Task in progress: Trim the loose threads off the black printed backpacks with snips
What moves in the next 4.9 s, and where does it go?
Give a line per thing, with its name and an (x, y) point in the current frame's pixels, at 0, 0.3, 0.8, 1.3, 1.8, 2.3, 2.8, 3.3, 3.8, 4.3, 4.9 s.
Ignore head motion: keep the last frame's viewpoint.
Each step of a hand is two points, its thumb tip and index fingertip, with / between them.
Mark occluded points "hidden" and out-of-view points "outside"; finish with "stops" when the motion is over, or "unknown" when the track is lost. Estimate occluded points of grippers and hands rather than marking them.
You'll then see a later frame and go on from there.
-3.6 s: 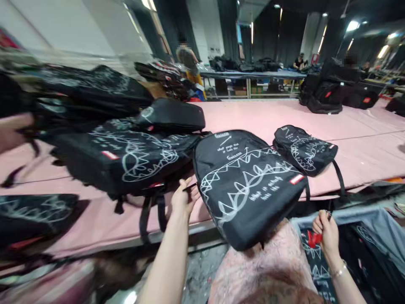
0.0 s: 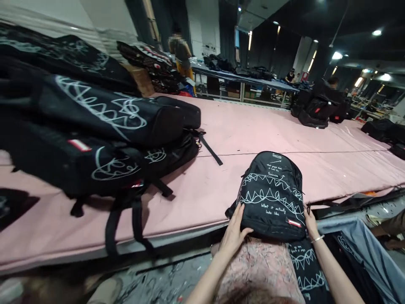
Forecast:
black backpack with white print: (272, 196) (257, 215) (245, 229) (239, 221) (237, 216) (237, 215) (237, 215) (238, 215) stops
thread snips with red ribbon: (309, 209) (299, 218) (291, 226) (302, 239) (303, 265) (300, 260) (302, 259) (302, 264) (288, 273) (290, 276) (295, 271)
left hand: (248, 226)/(242, 205) (230, 261)/(224, 233) (158, 274)/(159, 259) unknown
right hand: (305, 207)/(303, 204) (294, 218)/(292, 212) (291, 219)/(288, 213) (301, 237)/(298, 239) (304, 271)/(302, 269) (297, 260)/(296, 258) (298, 260)/(296, 260) (301, 268)/(298, 265) (293, 272)/(285, 284) (294, 270)/(285, 281) (299, 268)/(291, 273)

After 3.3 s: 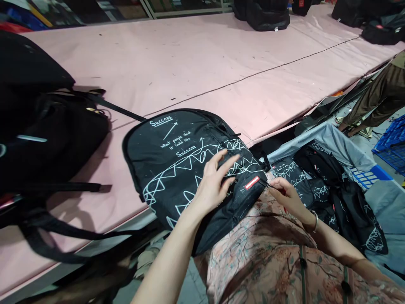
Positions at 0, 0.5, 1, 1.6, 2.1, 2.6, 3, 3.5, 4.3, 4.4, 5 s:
black backpack with white print: (190, 173) (190, 174) (191, 173) (192, 172) (195, 176) stops
thread snips with red ribbon: (271, 187) (257, 201) (258, 203) (264, 196) (272, 170) (271, 171) (263, 174) (253, 183) (257, 182) (255, 184) (273, 163)
left hand: (234, 177)/(238, 162) (236, 192)/(240, 189) (241, 192)/(245, 191) (241, 200)/(245, 198) (260, 225)/(269, 210) (258, 225)/(266, 216) (258, 226)/(266, 217) (257, 227)/(266, 218) (256, 230)/(263, 220) (257, 229)/(264, 220) (224, 235)/(219, 220)
right hand: (269, 191)/(267, 189) (260, 199)/(256, 209) (260, 198)/(255, 208) (267, 192)/(261, 199) (271, 175)/(267, 171) (270, 173)/(266, 171) (265, 177)/(261, 174) (260, 181)/(253, 180) (262, 182)/(255, 179) (261, 183)/(253, 180) (268, 168)/(270, 166)

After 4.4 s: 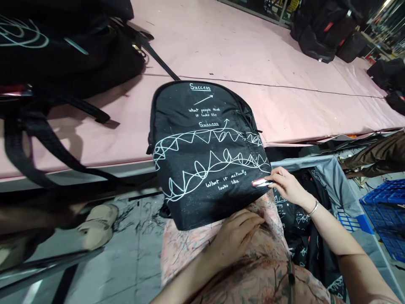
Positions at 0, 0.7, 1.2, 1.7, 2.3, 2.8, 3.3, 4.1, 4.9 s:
black backpack with white print: (209, 154) (210, 155) (229, 151) (234, 143) stops
thread snips with red ribbon: (265, 183) (283, 172) (289, 167) (223, 199) (223, 192) (211, 190) (196, 194) (193, 205) (197, 202)
left hand: (256, 227)/(265, 222) (226, 219)/(229, 202) (210, 205)/(191, 182) (218, 215)/(226, 209) (151, 204)/(168, 191) (192, 214)/(182, 196) (181, 209)/(181, 208) (172, 209)/(174, 213) (159, 211)/(165, 215)
right hand: (272, 185)/(265, 179) (279, 175)/(278, 173) (282, 163)/(281, 164) (225, 193)/(201, 191) (222, 197)/(222, 190) (201, 199)/(200, 192) (183, 201)/(190, 202) (202, 208)/(208, 202) (199, 206)/(203, 200)

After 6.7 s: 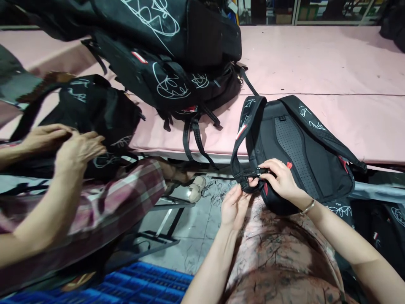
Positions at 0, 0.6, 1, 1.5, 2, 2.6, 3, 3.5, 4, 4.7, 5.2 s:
thread snips with red ribbon: (260, 171) (255, 177) (254, 179) (255, 179) (256, 179) (257, 178) (259, 179) (259, 179) (259, 178) (261, 187) (271, 189)
left hand: (243, 186)/(250, 180) (247, 187)/(252, 185) (246, 188)/(251, 184) (248, 188)/(254, 184) (249, 188)/(253, 184) (251, 187)/(255, 183) (250, 188)/(255, 183) (251, 188)/(256, 183) (251, 188)/(256, 184) (252, 188)/(251, 184) (248, 186)/(247, 182)
right hand: (263, 173)/(260, 169) (260, 179)/(257, 175) (259, 179)/(256, 176) (260, 179)/(257, 176) (260, 180)/(259, 177) (259, 180)/(257, 178) (263, 178)/(261, 176) (263, 180)/(260, 176) (263, 177)/(261, 177) (255, 188)/(254, 188) (268, 192)/(268, 190)

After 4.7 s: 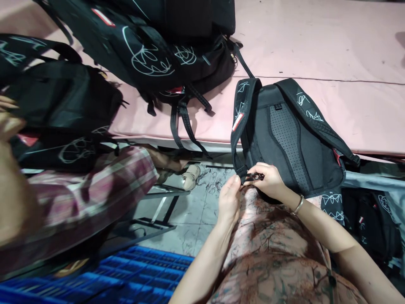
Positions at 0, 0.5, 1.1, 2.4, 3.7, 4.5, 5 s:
thread snips with red ribbon: (254, 177) (265, 180) (264, 182) (256, 188) (254, 160) (264, 180) (264, 185)
left hand: (244, 179)/(244, 174) (241, 177)/(240, 173) (242, 177)/(241, 174) (246, 178)/(249, 170) (247, 177)/(239, 172) (249, 179)/(247, 171) (230, 204)/(232, 188)
right hand: (248, 179)/(247, 179) (261, 183)/(261, 181) (257, 187)/(258, 187) (258, 184)/(250, 183) (246, 170)/(248, 171) (265, 174)/(261, 177) (260, 187)/(257, 184)

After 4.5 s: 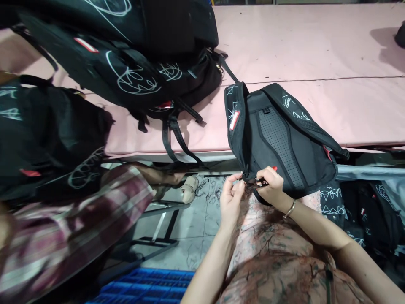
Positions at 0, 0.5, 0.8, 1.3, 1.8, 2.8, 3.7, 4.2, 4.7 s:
thread snips with red ribbon: (258, 183) (259, 188) (258, 191) (255, 200) (255, 201) (259, 192) (257, 196) (343, 158) (349, 151)
left hand: (244, 184)/(241, 176) (227, 211)/(228, 195) unknown
right hand: (259, 177)/(256, 181) (256, 190)/(252, 188) (254, 195)/(250, 193) (258, 206)/(254, 196) (258, 208)/(256, 199) (263, 199)/(260, 188) (259, 199)/(254, 195) (335, 157)/(337, 149) (342, 157)/(337, 153)

